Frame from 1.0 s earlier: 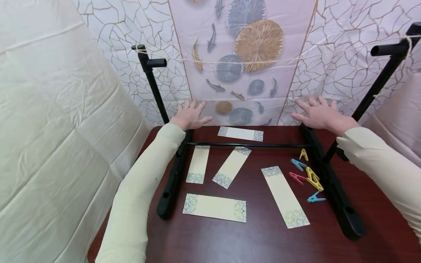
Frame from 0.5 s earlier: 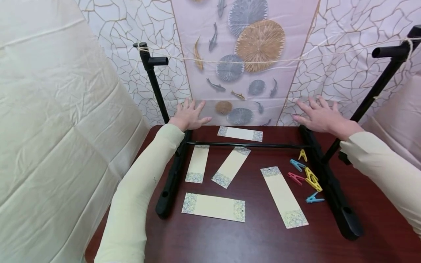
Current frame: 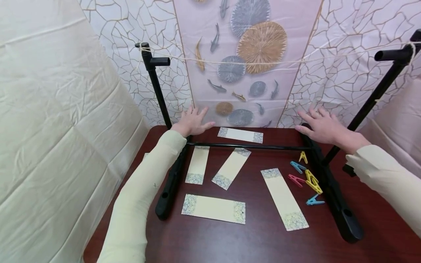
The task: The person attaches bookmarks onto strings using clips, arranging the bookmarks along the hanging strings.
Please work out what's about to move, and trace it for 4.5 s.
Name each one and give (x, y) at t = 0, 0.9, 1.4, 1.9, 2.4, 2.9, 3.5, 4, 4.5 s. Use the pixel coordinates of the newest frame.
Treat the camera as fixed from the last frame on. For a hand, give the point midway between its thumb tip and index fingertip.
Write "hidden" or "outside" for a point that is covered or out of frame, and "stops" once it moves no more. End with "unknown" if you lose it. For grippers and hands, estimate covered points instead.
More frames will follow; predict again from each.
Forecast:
light blue plastic clip: (314, 201) (314, 201) (314, 201) (314, 201) (314, 201) (313, 200) (309, 195) (304, 179) (308, 156)
right hand: (299, 119) (302, 142) (301, 160) (304, 180) (309, 192) (313, 199) (310, 196) (306, 182) (308, 158)

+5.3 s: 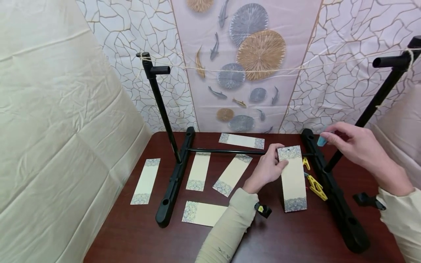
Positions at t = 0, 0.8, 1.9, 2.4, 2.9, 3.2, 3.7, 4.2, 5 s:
cream bookmark with patterned ends: (293, 179) (299, 153) (321, 114) (331, 109) (338, 102) (338, 102) (339, 104) (334, 104) (334, 104)
light blue plastic clip: (323, 140) (337, 101) (365, 57) (372, 46) (362, 55) (357, 60) (355, 65) stops
left hand: (289, 153) (297, 131) (318, 90) (328, 84) (336, 79) (336, 77) (336, 79) (327, 86) (286, 111)
right hand: (325, 136) (342, 99) (370, 36) (379, 25) (365, 36) (359, 41) (350, 47) (366, 44) (335, 111)

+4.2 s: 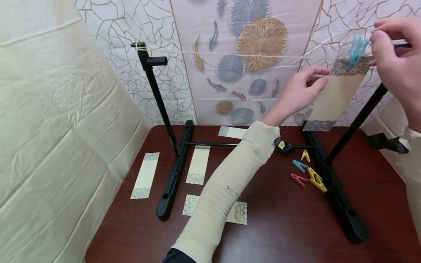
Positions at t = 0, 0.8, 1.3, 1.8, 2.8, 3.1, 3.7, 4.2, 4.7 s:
cream bookmark with patterned ends: (235, 213) (235, 213) (235, 213) (235, 213) (235, 213) (235, 213) (215, 210) (217, 210) (219, 209)
red plastic clip: (299, 180) (299, 180) (299, 180) (299, 180) (299, 180) (299, 180) (295, 179) (297, 178) (295, 172)
left hand: (331, 77) (288, 103) (270, 125) (261, 147) (243, 178) (244, 196) (238, 209) (236, 209) (238, 206)
right hand: (375, 31) (340, 103) (315, 131) (304, 147) (296, 173) (300, 178) (302, 182) (305, 180) (301, 175)

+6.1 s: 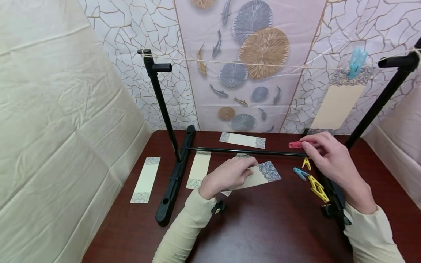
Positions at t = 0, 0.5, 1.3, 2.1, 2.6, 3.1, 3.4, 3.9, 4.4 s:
cream bookmark with patterned ends: (253, 178) (258, 161) (282, 134) (295, 116) (300, 110) (304, 106) (305, 106) (301, 106) (302, 109)
red plastic clip: (297, 145) (305, 127) (324, 92) (334, 65) (325, 61) (317, 67) (317, 68) stops
left hand: (258, 170) (265, 151) (281, 124) (293, 103) (298, 96) (301, 93) (302, 93) (300, 95) (292, 98)
right hand: (305, 144) (316, 128) (329, 96) (340, 62) (334, 51) (323, 56) (320, 57) (316, 59) (327, 68)

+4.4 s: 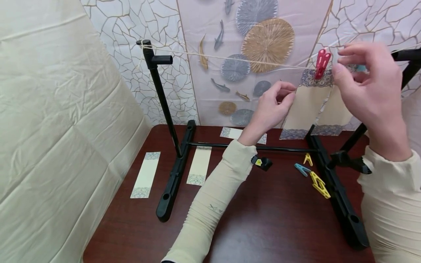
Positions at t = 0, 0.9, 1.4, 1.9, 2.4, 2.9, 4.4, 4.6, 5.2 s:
cream bookmark with patterned ends: (241, 167) (241, 167) (241, 167) (241, 167) (239, 168) (239, 167) (238, 170) (241, 170) (251, 169)
light blue plastic clip: (303, 169) (303, 169) (303, 169) (303, 169) (303, 169) (300, 167) (298, 169) (298, 168) (286, 161)
left hand: (298, 93) (265, 118) (251, 136) (245, 151) (241, 158) (240, 165) (236, 174) (238, 173) (247, 164)
right hand: (337, 61) (319, 122) (305, 145) (302, 153) (300, 161) (302, 166) (302, 172) (301, 169) (292, 159)

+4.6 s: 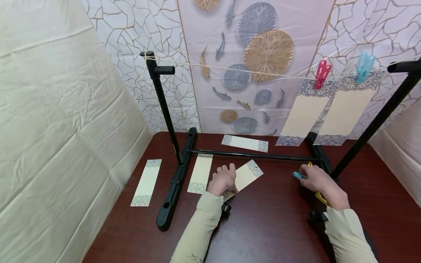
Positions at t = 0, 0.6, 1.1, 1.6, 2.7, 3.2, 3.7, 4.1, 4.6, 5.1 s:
cream bookmark with patterned ends: (242, 178) (252, 176) (254, 155) (250, 142) (258, 128) (265, 122) (272, 115) (274, 113) (276, 115) (277, 115)
light blue plastic clip: (299, 176) (287, 168) (289, 158) (291, 143) (304, 104) (301, 86) (296, 72) (289, 73) (288, 78) (287, 80)
left hand: (239, 181) (248, 171) (249, 154) (245, 145) (254, 133) (261, 129) (267, 123) stops
right hand: (303, 177) (294, 167) (297, 157) (300, 142) (314, 101) (312, 78) (306, 60) (298, 62) (293, 67) (291, 69)

